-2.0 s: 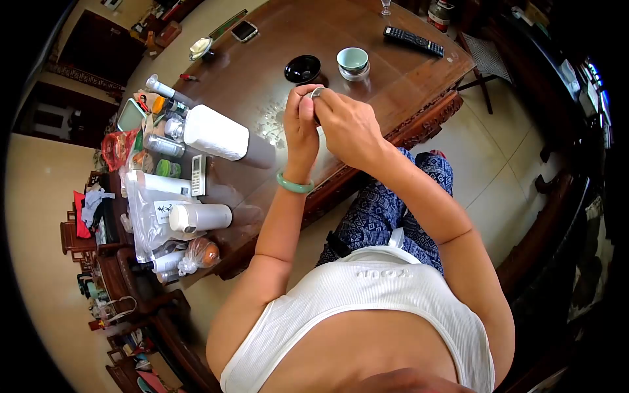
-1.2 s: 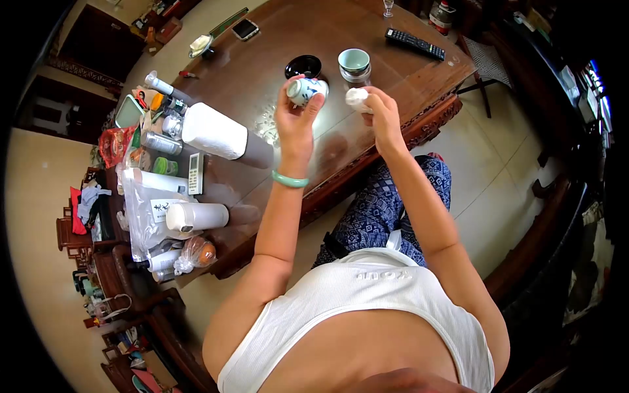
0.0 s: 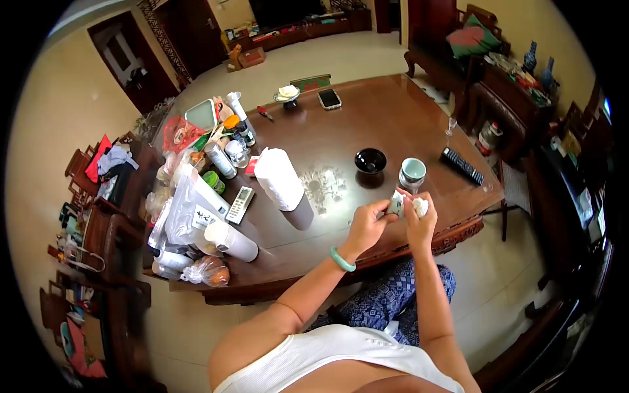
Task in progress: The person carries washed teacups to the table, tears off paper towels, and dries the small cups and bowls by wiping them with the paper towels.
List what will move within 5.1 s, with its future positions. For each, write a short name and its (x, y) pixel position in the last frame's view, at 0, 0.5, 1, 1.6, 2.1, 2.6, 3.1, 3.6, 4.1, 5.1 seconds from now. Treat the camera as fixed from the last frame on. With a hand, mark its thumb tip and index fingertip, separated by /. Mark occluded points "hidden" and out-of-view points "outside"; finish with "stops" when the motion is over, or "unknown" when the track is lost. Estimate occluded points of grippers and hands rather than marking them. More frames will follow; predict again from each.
blue-and-white porcelain teacup: (396, 203) (393, 205) (409, 214) (406, 217) (406, 215) (414, 205) (415, 159) (417, 168) stops
crumpled white paper towel: (420, 206) (411, 203) (422, 195) (418, 200) (423, 201) (412, 216) (428, 231) (426, 233) (420, 233) (393, 200)
black glazed tea bowl: (370, 161) (370, 161) (370, 161) (370, 161) (370, 161) (370, 161) (370, 161) (370, 161) (370, 161) (365, 179)
left hand: (395, 215)/(395, 205) (391, 215)/(394, 208) (400, 222)/(407, 213) (401, 226)/(403, 218) (401, 221)/(398, 214) (408, 216)/(406, 207) (416, 166)/(417, 162) (416, 172)/(418, 168) (392, 161)/(392, 136) (373, 197)/(360, 159)
right hand: (406, 195)/(409, 198) (395, 198)/(400, 194) (418, 191)/(407, 191) (421, 196)/(409, 191) (419, 194)/(415, 185) (406, 209)/(408, 198) (422, 227)/(426, 220) (421, 229)/(424, 221) (423, 227)/(422, 220) (391, 195)/(396, 192)

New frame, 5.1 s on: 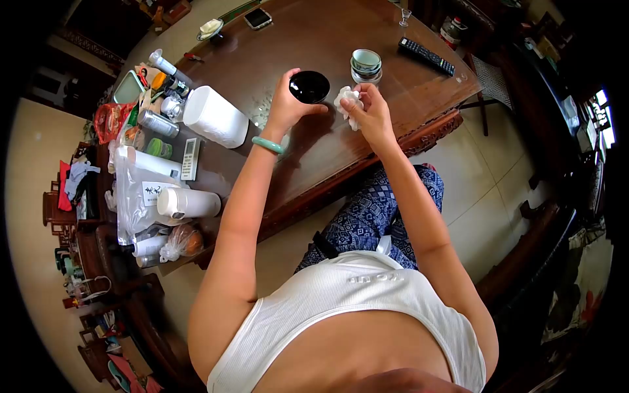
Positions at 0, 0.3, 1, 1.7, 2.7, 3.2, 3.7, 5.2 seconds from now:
crumpled white paper towel: (348, 103) (340, 106) (337, 109) (343, 101) (340, 86) (345, 127) (330, 115) (324, 99)
black glazed tea bowl: (309, 87) (311, 90) (339, 93) (332, 98) (351, 96) (349, 108) (347, 105) hidden
left hand: (325, 105)/(298, 67) (322, 108)/(302, 67) (320, 104)/(345, 66) (334, 128)/(319, 71) (362, 121)/(330, 63) (344, 136)/(341, 74) (348, 129)/(336, 72) (332, 119)/(331, 106)
right hand: (343, 98)/(350, 93) (339, 104)/(344, 92) (334, 97)/(332, 94) (349, 102)/(348, 88) (339, 86)/(352, 73) (350, 121)/(343, 119) (340, 112)/(331, 105) (319, 99)/(315, 88)

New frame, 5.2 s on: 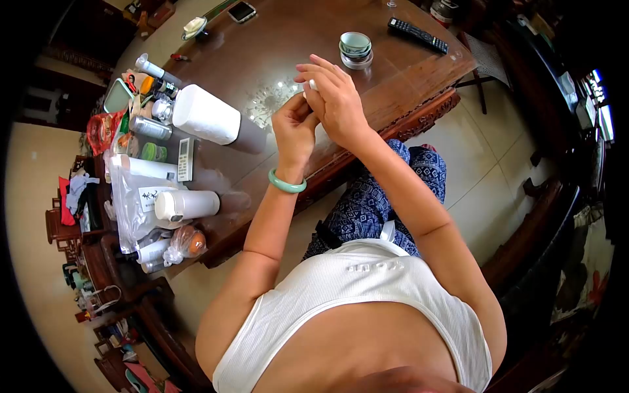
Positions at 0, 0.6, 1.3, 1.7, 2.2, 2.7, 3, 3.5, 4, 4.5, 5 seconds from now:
crumpled white paper towel: (313, 85) (337, 73) (350, 78) (353, 77) (320, 120) (314, 127) (302, 68) (303, 81) (305, 93) (291, 101) (275, 112)
black glazed tea bowl: hidden (329, 96) (330, 91) (336, 94) (317, 86) (300, 95) (260, 89) (251, 85) (279, 80) (302, 73) (335, 87)
left hand: (323, 106)/(322, 93) (332, 121)/(325, 104) (326, 111)/(322, 107) (337, 118)/(329, 100) (316, 101)/(309, 96) (305, 111)/(300, 108) (266, 102)/(261, 99) (259, 97)/(253, 92) (285, 94)/(286, 89) (297, 95)/(307, 85) (299, 103)/(276, 74)
right hand: (308, 86)/(303, 75) (336, 56)/(322, 64) (352, 64)/(338, 66) (358, 67)/(344, 67) (318, 87)/(304, 90) (316, 104)/(306, 98) (305, 69)/(303, 51) (307, 118)/(292, 104) (313, 94)/(302, 86) (300, 118)/(296, 112) (345, 92)/(337, 84)

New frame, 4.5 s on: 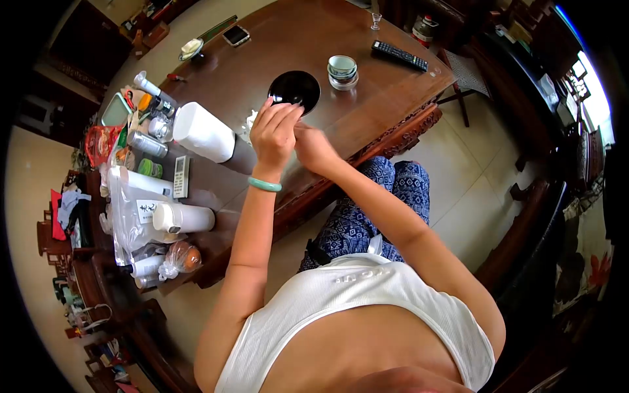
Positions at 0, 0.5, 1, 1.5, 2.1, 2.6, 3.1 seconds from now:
crumpled white paper towel: (284, 120) (269, 130) (290, 105) (316, 131) (324, 122) (261, 130) hidden
black glazed tea bowl: (295, 93) (324, 106) (316, 112) (321, 121) (328, 120) (333, 117) (324, 113)
left hand: (290, 113)/(299, 104) (291, 121)/(272, 94) (287, 112)/(285, 97) (309, 123)/(320, 120) (326, 121)/(331, 115) (258, 134)/(264, 127) (291, 114)/(297, 123)
right hand: (292, 136)/(288, 131) (333, 111)/(325, 103) (328, 114)/(322, 100) (332, 123)/(325, 107) (336, 127)/(330, 109) (347, 116)/(339, 104) (336, 113)/(340, 111)

